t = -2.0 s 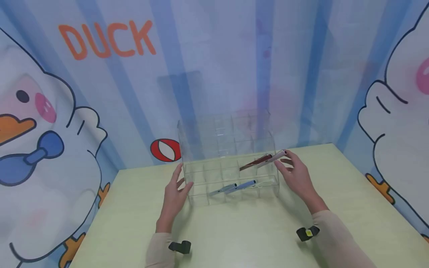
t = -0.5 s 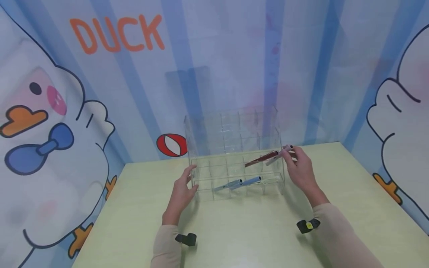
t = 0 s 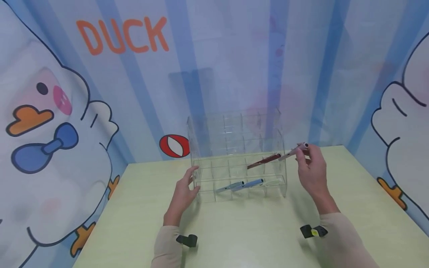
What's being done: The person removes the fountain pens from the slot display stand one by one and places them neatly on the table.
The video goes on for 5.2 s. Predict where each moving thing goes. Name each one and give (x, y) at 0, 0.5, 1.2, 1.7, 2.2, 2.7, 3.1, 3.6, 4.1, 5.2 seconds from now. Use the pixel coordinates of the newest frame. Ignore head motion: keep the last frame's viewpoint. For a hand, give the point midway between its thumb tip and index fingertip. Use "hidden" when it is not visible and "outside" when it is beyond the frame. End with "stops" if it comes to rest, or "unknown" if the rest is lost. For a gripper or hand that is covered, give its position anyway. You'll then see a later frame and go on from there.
pale pink fountain pen: (293, 152) (301, 151) (280, 164) (262, 179) (255, 191) (245, 205) (241, 218) (241, 230) (242, 233) (238, 237)
right hand: (290, 148) (301, 146) (285, 151) (266, 161) (254, 169) (242, 179) (237, 190) (236, 203) (237, 207) (234, 211)

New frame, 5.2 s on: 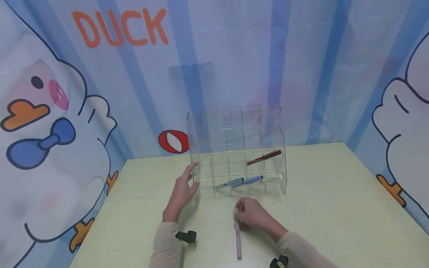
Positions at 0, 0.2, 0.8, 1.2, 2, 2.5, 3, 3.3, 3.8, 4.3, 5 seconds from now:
right hand: (233, 208) (233, 207) (233, 206) (233, 204) (234, 191) (247, 178) (257, 169) (263, 165) (271, 153) (272, 149) (266, 148)

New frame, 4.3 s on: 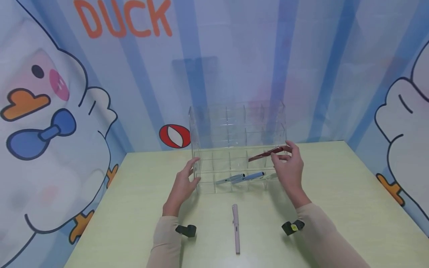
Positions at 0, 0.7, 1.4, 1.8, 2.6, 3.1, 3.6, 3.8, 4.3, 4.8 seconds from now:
dark red fountain pen: (265, 154) (266, 154) (268, 153) (272, 151) (280, 148) (281, 147) (283, 147) (284, 147) (278, 155) (271, 164)
right hand: (274, 146) (268, 145) (270, 145) (274, 143) (282, 142) (286, 140) (287, 139) (288, 139) (280, 140) (270, 147)

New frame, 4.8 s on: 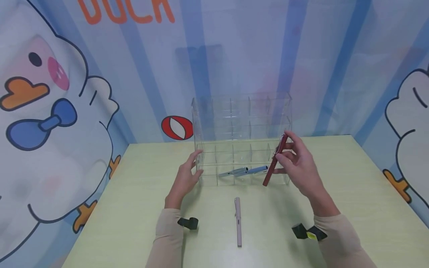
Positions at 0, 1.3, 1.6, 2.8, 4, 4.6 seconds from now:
dark red fountain pen: (276, 159) (266, 185) (266, 190) (258, 213) (252, 222) (253, 228)
right hand: (275, 141) (260, 164) (258, 168) (249, 191) (245, 198) (245, 202)

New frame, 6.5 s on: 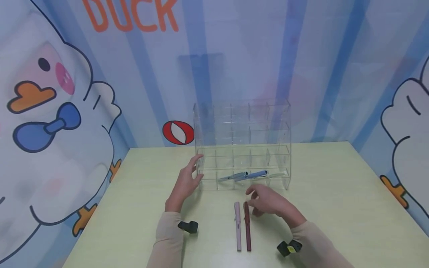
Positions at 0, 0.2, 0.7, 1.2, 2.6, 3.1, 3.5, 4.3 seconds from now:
right hand: (244, 194) (245, 192) (244, 186) (250, 176) (264, 165) (264, 167) (265, 169) (267, 169)

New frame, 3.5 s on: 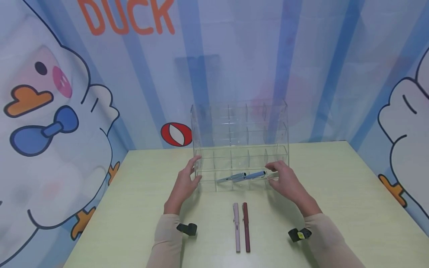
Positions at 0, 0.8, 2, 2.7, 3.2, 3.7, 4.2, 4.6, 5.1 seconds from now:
cream white fountain pen: (269, 175) (268, 176) (267, 172) (272, 166) (275, 162) (279, 159) (283, 156) (284, 156) (282, 160)
right hand: (263, 169) (266, 170) (265, 165) (270, 157) (274, 152) (280, 148) (282, 145) stops

